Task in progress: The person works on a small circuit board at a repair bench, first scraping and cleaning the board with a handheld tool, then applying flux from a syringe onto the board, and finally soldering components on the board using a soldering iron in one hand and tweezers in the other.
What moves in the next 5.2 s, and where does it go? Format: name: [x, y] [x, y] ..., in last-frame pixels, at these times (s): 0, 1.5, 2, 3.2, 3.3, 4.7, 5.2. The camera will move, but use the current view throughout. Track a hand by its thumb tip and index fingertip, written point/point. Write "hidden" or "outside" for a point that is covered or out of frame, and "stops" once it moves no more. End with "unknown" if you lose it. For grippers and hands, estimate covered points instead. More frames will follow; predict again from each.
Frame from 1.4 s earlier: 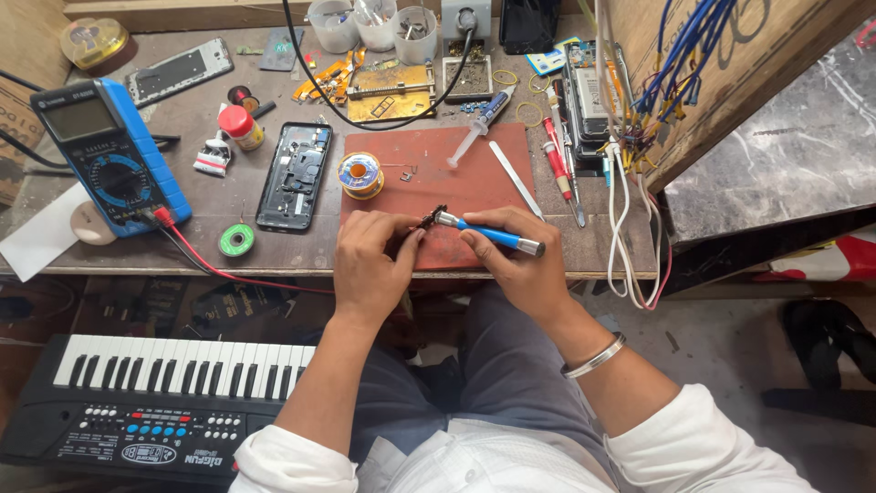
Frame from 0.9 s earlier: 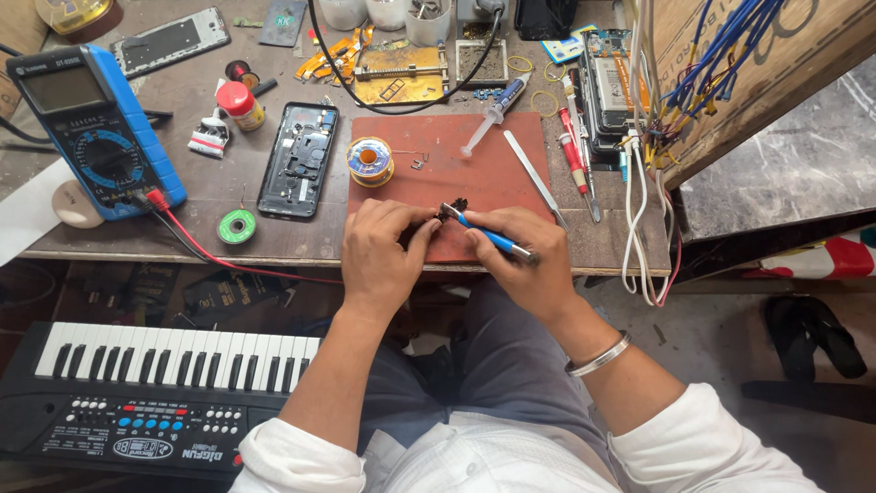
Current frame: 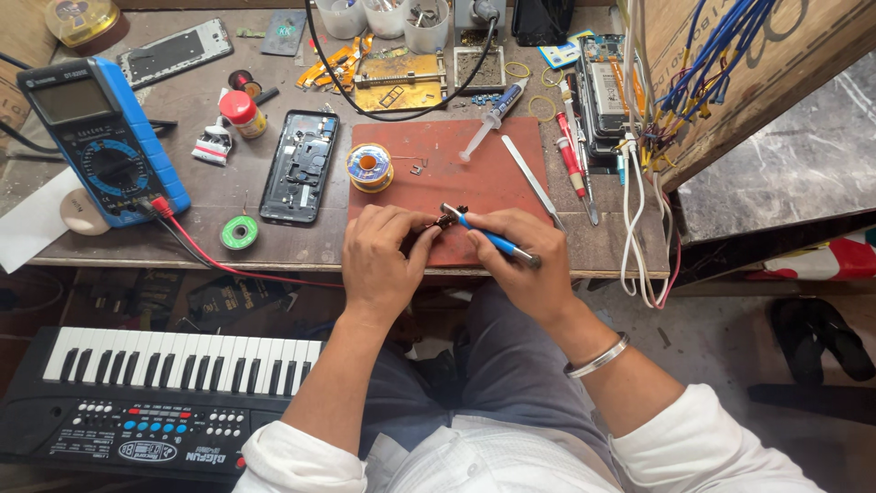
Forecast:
right hand: [475, 234]/[471, 213] [476, 243]/[471, 221] [472, 258]/[468, 234] [483, 247]/[480, 229] [477, 254]/[473, 234] [483, 249]/[482, 232] [478, 248]/[480, 231]

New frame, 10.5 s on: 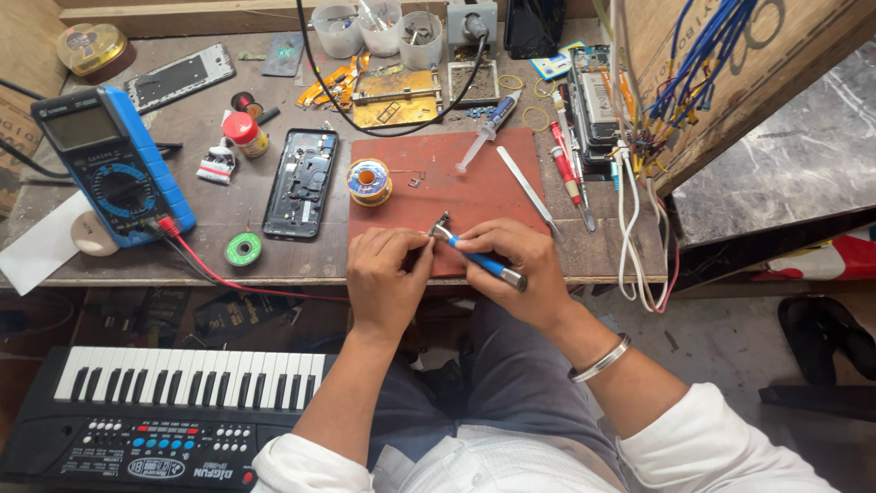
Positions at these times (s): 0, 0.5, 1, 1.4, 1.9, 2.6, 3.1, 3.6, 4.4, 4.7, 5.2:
blue-handled blade tool: [480, 257] [481, 255] [483, 252] [480, 258] [479, 247] [496, 239] [484, 237] [488, 240] [488, 236] [485, 237] [481, 232]
small black circuit board: [438, 226] [438, 225] [439, 226] [438, 226] [438, 226] [442, 232] [446, 242] [450, 242] [438, 229] [441, 234] [442, 236]
left hand: [429, 244]/[423, 242] [429, 244]/[422, 242] [428, 244]/[423, 241] [429, 244]/[422, 242] [427, 244]/[422, 241] [425, 240]/[423, 235] [431, 238]/[419, 224] [448, 260]/[442, 225] [420, 238]/[416, 229] [421, 242]/[428, 229] [432, 251]/[431, 240]
right hand: [470, 267]/[464, 245] [470, 260]/[467, 239] [470, 253]/[467, 238] [470, 264]/[465, 243] [467, 256]/[464, 239] [482, 242]/[476, 223] [455, 249]/[461, 229] [458, 258]/[464, 235] [463, 243]/[465, 226] [465, 239]/[462, 222] [460, 238]/[459, 217]

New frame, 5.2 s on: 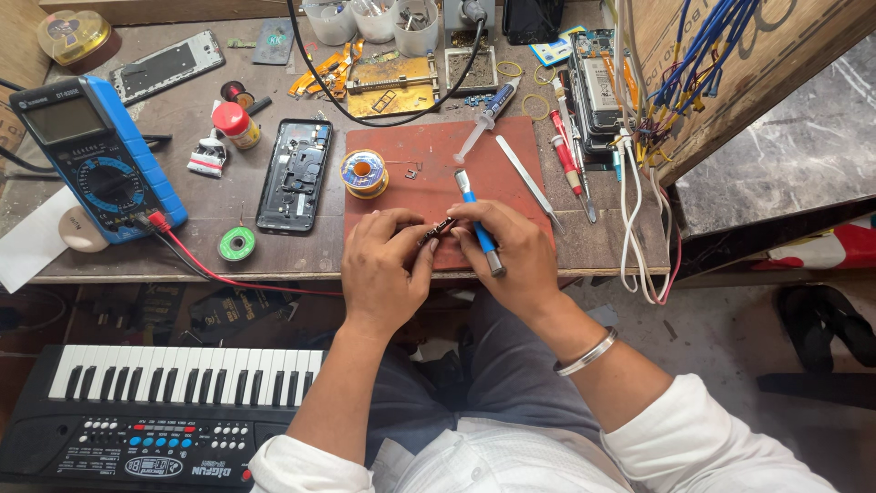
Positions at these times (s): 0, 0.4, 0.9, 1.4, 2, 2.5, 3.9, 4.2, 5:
blue-handled blade tool: [480, 225] [482, 223] [507, 231] [493, 247] [491, 246] [496, 238] [495, 235] [490, 239] [490, 245]
right hand: [459, 230]/[457, 209] [464, 224]/[464, 209] [484, 223]/[472, 201] [474, 242]/[477, 230] [471, 242]/[473, 228] [475, 231]/[471, 221] [474, 234]/[469, 220] [469, 240]/[465, 224] [471, 242]/[471, 229]

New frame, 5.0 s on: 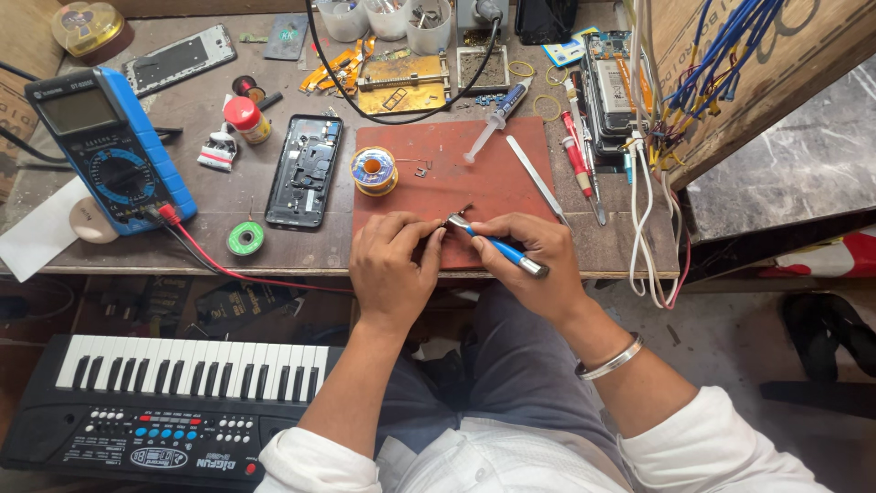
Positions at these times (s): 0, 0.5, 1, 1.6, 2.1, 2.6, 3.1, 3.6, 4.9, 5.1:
blue-handled blade tool: [498, 245] [500, 244] [504, 246] [496, 250] [497, 248] [496, 251] [498, 248] [497, 249] [523, 222] [513, 236]
right hand: [479, 242]/[479, 228] [479, 242]/[480, 228] [484, 241]/[484, 227] [479, 246]/[485, 231] [481, 242]/[486, 232] [478, 246]/[485, 235] [478, 245]/[484, 235] [480, 242]/[487, 233] [503, 212]/[507, 218] [492, 232]/[497, 222]

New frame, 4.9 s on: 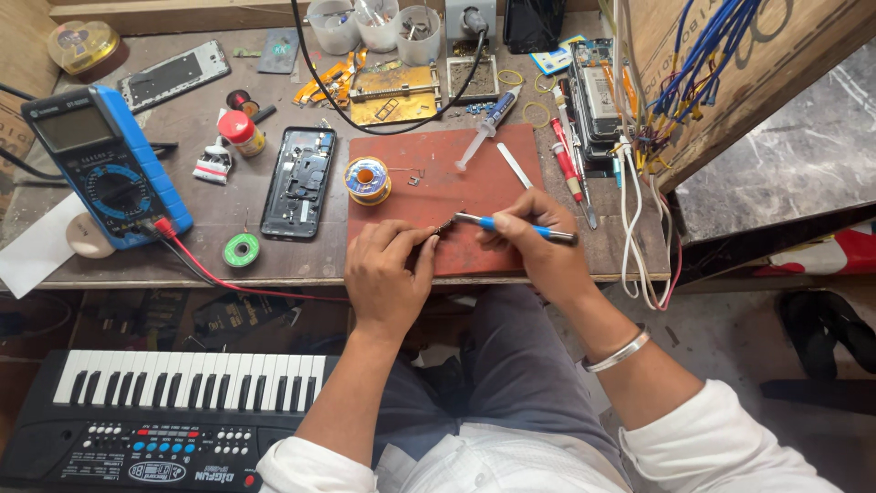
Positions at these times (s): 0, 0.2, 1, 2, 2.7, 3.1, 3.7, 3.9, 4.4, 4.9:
blue-handled blade tool: [516, 227] [507, 241] [491, 252] [484, 257] [476, 258] [491, 247] [481, 259] stops
right hand: [496, 218]/[500, 224] [486, 238]/[490, 228] [474, 250]/[482, 236] [472, 260]/[470, 241] [465, 259]/[467, 243] [476, 244]/[481, 231] [462, 256]/[472, 244] stops

